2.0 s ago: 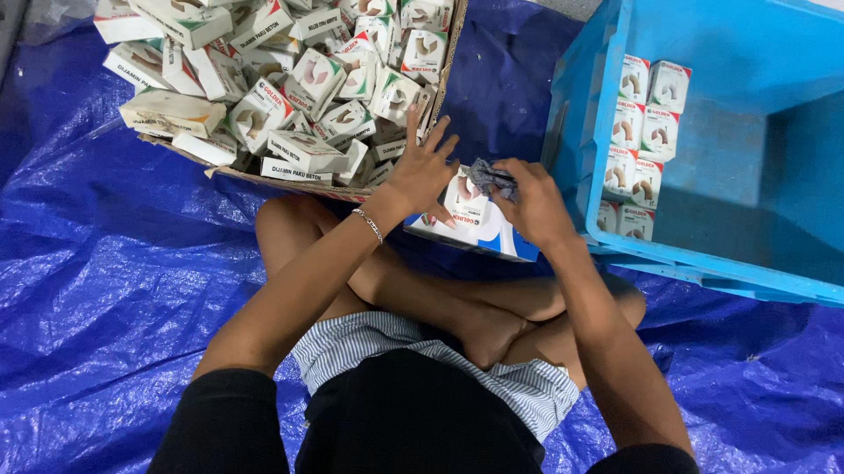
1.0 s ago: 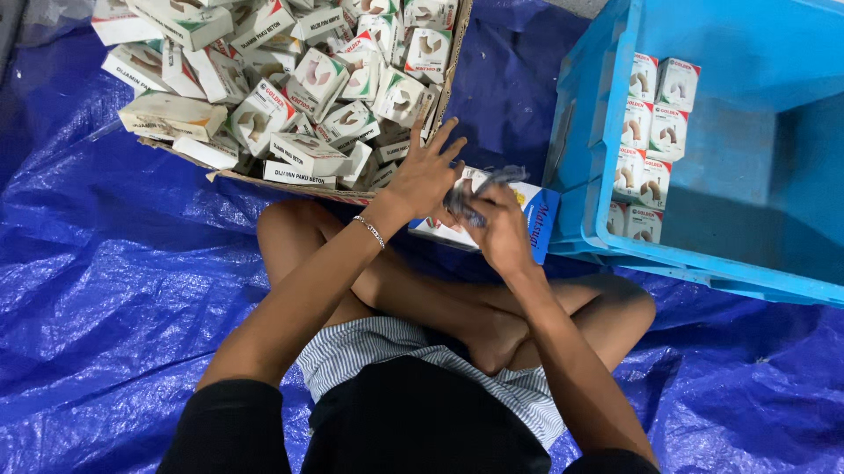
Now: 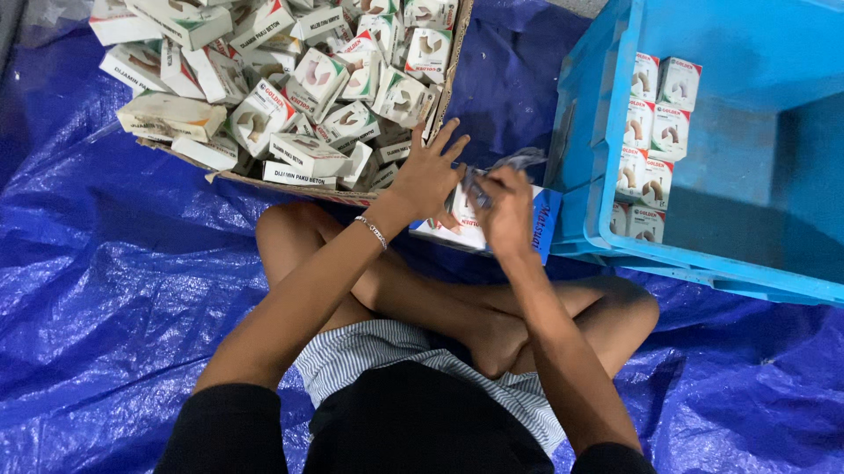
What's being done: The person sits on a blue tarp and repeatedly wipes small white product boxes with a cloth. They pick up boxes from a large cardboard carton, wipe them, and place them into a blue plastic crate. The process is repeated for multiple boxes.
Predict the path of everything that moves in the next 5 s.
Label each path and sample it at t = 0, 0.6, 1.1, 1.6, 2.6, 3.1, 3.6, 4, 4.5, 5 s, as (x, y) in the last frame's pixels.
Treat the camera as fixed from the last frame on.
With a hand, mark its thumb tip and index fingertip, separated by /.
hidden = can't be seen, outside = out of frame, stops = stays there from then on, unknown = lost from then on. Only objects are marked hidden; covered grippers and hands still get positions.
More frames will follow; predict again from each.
blue-gray patterned cloth: (491, 182) (509, 175) (514, 182) (506, 212) (483, 195) (492, 186) (507, 193) (485, 217) (480, 196) (497, 184)
right hand: (468, 191)/(472, 180) (470, 199)/(474, 185) (490, 194)/(494, 182) (481, 231)/(488, 218) (460, 220)/(461, 193) (475, 202)/(480, 184) (496, 211)/(497, 192) (476, 240)/(472, 225) (460, 220)/(460, 202) (482, 205)/(482, 186)

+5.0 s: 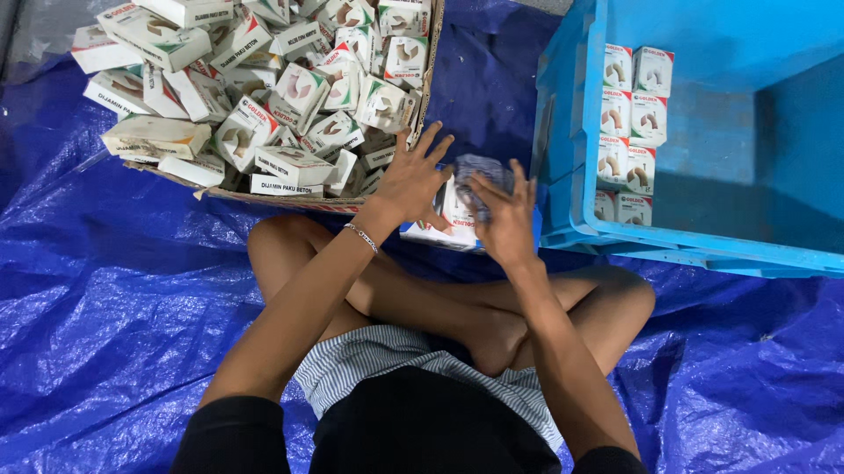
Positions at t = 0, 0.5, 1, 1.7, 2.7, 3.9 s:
blue-gray patterned cloth: (481, 180) (492, 198) (494, 233) (494, 218) (502, 203) (504, 197)
left hand: (447, 230)/(450, 172) (448, 230)/(451, 170) (449, 229)/(450, 170) (449, 230)/(450, 171) (465, 217)/(448, 178) (474, 214)/(447, 193)
right hand: (468, 203)/(467, 183) (486, 217)/(485, 202) (472, 246)/(490, 228) (476, 218)/(485, 214) (481, 212)/(491, 198) (491, 206)/(497, 196)

